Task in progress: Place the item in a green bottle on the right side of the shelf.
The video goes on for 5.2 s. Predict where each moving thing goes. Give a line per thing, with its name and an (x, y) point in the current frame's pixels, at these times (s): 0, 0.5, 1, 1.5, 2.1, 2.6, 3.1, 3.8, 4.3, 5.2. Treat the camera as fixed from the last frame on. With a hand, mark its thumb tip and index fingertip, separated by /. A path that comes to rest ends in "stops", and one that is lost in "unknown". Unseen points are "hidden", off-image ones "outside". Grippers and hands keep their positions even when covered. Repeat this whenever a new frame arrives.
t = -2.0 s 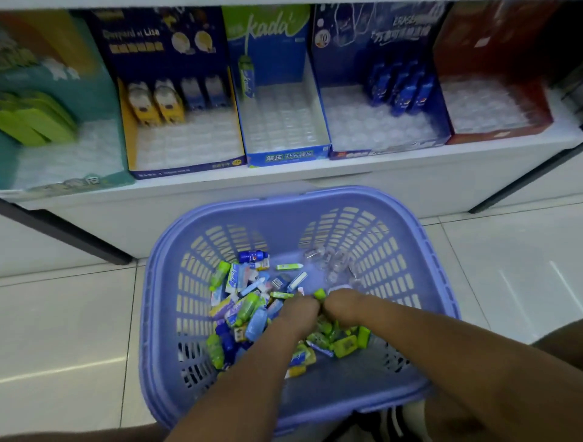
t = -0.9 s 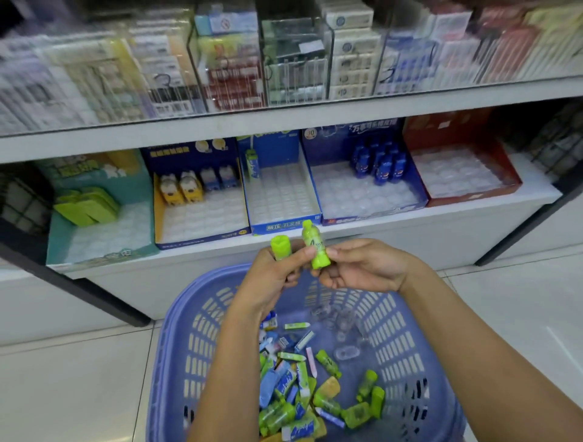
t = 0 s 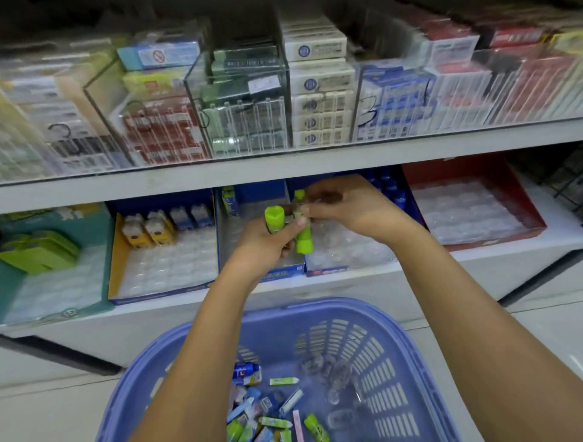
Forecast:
green bottle-shaped eraser: (302, 223) (340, 205) (365, 209) (352, 202) (307, 190) (303, 197) stops
green bottle-shaped eraser: (275, 220) (325, 213) (338, 216) (303, 203) (275, 222) (282, 224) (291, 213) (325, 186) (317, 195) (317, 195)
left hand: (303, 216)/(304, 218) (337, 223)/(337, 218) (342, 225)/(334, 232) (340, 209)/(339, 211) (302, 229)/(287, 234) (304, 230)/(290, 238) (296, 217)/(287, 202) (348, 264)/(344, 242) (350, 277)/(342, 244) outside
right hand: (299, 208)/(297, 197) (337, 202)/(336, 194) (357, 212)/(359, 209) (354, 194)/(354, 194) (301, 187)/(310, 185) (297, 197)/(303, 189) (301, 218)/(295, 206) (329, 175)/(332, 184) (316, 184)/(310, 180) outside

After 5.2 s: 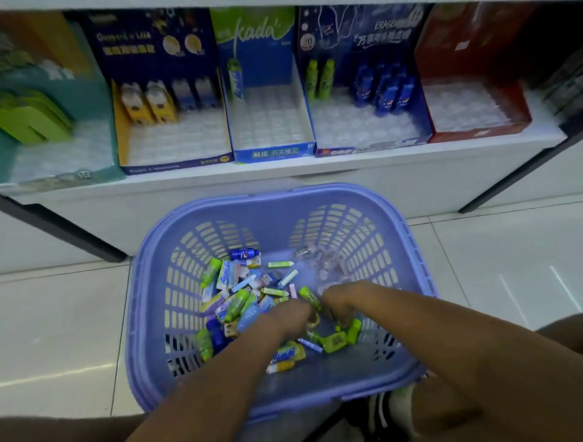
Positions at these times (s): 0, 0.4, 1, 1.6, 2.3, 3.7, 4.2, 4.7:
green bottle-shaped eraser: hidden (338, 316) (336, 173) (350, 80) (341, 78) hidden hidden (342, 76)
green bottle-shaped eraser: hidden (314, 326) (313, 189) (315, 132) (314, 143) (314, 92) stops
left hand: (300, 324)/(308, 318) (302, 327)/(298, 322) (325, 187)/(338, 189) (334, 131)/(337, 125) (308, 134)/(336, 128) (345, 166)/(342, 128) (343, 174)/(343, 140) (268, 315)/(274, 307)
right hand: (343, 322)/(338, 315) (335, 302)/(340, 303) (339, 159)/(332, 157) (359, 65)/(362, 61) (344, 68)/(341, 55) (318, 87)/(312, 74) (327, 93)/(324, 77) (323, 293)/(311, 270)

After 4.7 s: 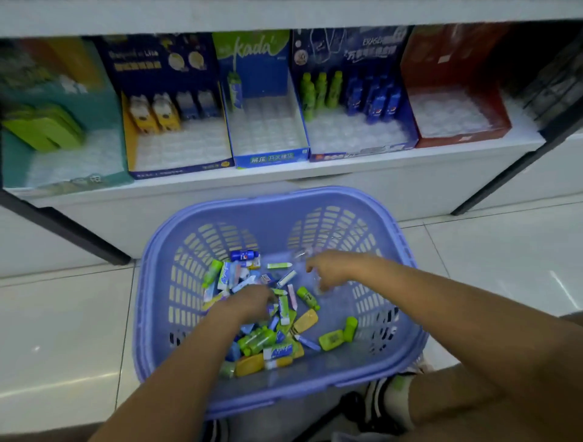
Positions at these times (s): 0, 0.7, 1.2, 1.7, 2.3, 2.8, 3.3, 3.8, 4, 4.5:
green bottle-shaped eraser: (308, 298) (306, 290) (313, 191) (336, 141) (326, 94) stops
green bottle-shaped eraser: (261, 343) (256, 342) (289, 210) (307, 164) (291, 151) (294, 125) (322, 94) (342, 96) stops
left hand: (267, 312)/(273, 305) (273, 336)/(263, 322) (309, 197)/(311, 206) (328, 147)/(329, 157) (285, 133)/(309, 134) (282, 108)/(296, 110) (307, 106)/(321, 105) (335, 166)/(335, 134) (333, 168)/(332, 136) (280, 240)/(280, 244)
right hand: (320, 290)/(309, 269) (304, 294)/(314, 292) (312, 194)/(304, 183) (339, 124)/(340, 124) (327, 89)/(328, 75) (325, 99)/(328, 76) (329, 90)/(331, 81) (344, 90)/(345, 83) (342, 93)/(345, 85) (325, 240)/(324, 233)

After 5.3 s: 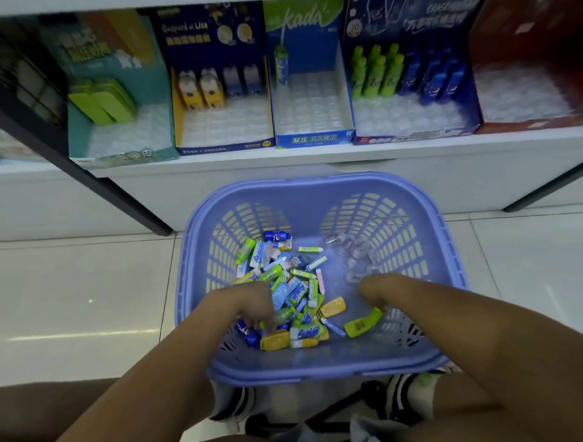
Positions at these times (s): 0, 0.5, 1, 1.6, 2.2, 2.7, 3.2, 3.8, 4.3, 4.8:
green bottle-shaped eraser: (374, 316) (327, 255) (333, 204) (375, 121) (361, 94) (358, 96) (362, 92) stops
green bottle-shaped eraser: (271, 273) (271, 273) (271, 273) (271, 273) (271, 273) (271, 273) (271, 273) (271, 273) (275, 270) (356, 140)
green bottle-shaped eraser: hidden hidden hidden (243, 292) (243, 292) (243, 292) (243, 292) (250, 265) (257, 240) (324, 155)
clear plastic cap: (291, 291) (311, 262) (327, 202) hidden hidden hidden hidden hidden hidden hidden
left hand: (273, 327)/(262, 327) (311, 272)/(302, 260) (321, 211)/(317, 208) (365, 97)/(368, 108) (371, 76)/(356, 72) (373, 91)/(356, 81) (304, 207)/(289, 215) (243, 290)/(241, 280) (264, 239)/(264, 245) (350, 154)/(349, 154)
right hand: (369, 303)/(368, 294) (337, 260)/(335, 250) (339, 211)/(336, 202) (385, 107)/(374, 125) (397, 112)/(398, 106) (398, 117)/(397, 108) (319, 235)/(320, 229) (285, 310)/(269, 305) (282, 278)/(283, 263) (368, 128)/(365, 118)

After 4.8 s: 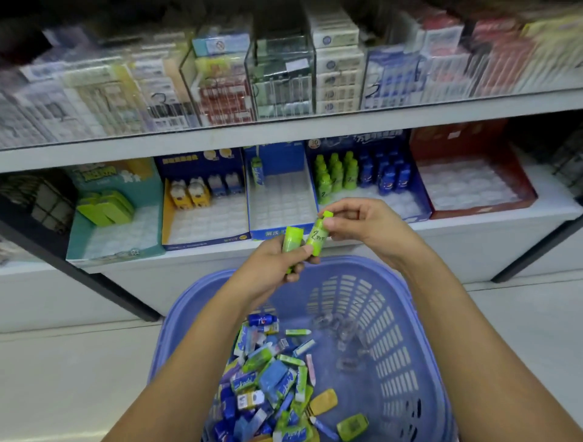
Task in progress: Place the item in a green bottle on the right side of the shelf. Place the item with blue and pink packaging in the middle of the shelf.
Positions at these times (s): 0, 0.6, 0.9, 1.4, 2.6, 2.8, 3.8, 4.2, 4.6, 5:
green bottle-shaped eraser: (319, 233) (342, 184) (338, 189) hidden (338, 187) stops
green bottle-shaped eraser: (291, 247) (299, 221) (299, 218) (317, 196) (354, 183) stops
green and blue Kada eraser: hidden hidden hidden hidden hidden hidden hidden hidden (313, 301) (313, 186)
green and blue Kada eraser: hidden hidden hidden hidden hidden hidden hidden hidden (294, 305) (244, 232)
left hand: (311, 247)/(311, 247) (293, 220)/(301, 218) (288, 216)/(294, 217) (300, 184)/(311, 200) (361, 169)/(361, 165) (361, 177)/(361, 170) (283, 393)/(272, 385) (277, 381)/(280, 367) (292, 313)/(289, 302) (232, 236)/(233, 228)
right hand: (324, 226)/(321, 217) (342, 178)/(339, 164) (338, 184)/(333, 171) (328, 208)/(321, 180) (377, 208)/(376, 208) (377, 208)/(378, 208) (312, 381)/(298, 371) (313, 381)/(313, 378) (321, 301)/(320, 304) (316, 186)/(315, 173)

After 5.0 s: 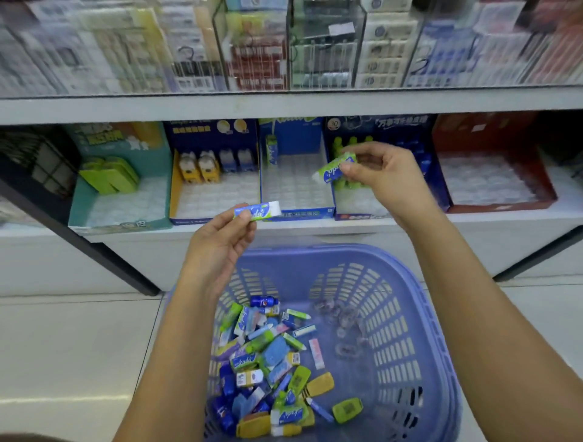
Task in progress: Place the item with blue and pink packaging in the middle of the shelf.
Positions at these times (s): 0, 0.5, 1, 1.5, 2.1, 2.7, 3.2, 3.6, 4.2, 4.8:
green and blue Kada eraser: (334, 169) (272, 153) (272, 155) hidden hidden (272, 148) stops
green and blue Kada eraser: (258, 211) (221, 210) (230, 210) (272, 154) (275, 162) stops
green and blue Kada eraser: (294, 342) (294, 342) (294, 342) (294, 342) (294, 342) (294, 342) (294, 342) (291, 324) (162, 219) (103, 217)
light blue flat eraser: (304, 331) (304, 331) (304, 331) (304, 331) (304, 331) (304, 331) (305, 332) (313, 311) (232, 183) (155, 167)
left hand: (248, 214)/(249, 205) (211, 206)/(210, 201) (220, 203)/(214, 200) (264, 151)/(261, 144) (273, 163)/(273, 153) (293, 293)/(280, 302) (288, 341)/(290, 327) (284, 323)/(285, 325) (161, 214)/(168, 216) (116, 213)/(118, 211)
right hand: (340, 168)/(341, 154) (275, 148)/(275, 141) (273, 153)/(274, 146) (290, 188)/(293, 170) (289, 187)/(292, 171) (304, 323)/(311, 316) (315, 332)/(308, 324) (318, 312)/(317, 313) (241, 184)/(247, 168) (161, 161)/(158, 157)

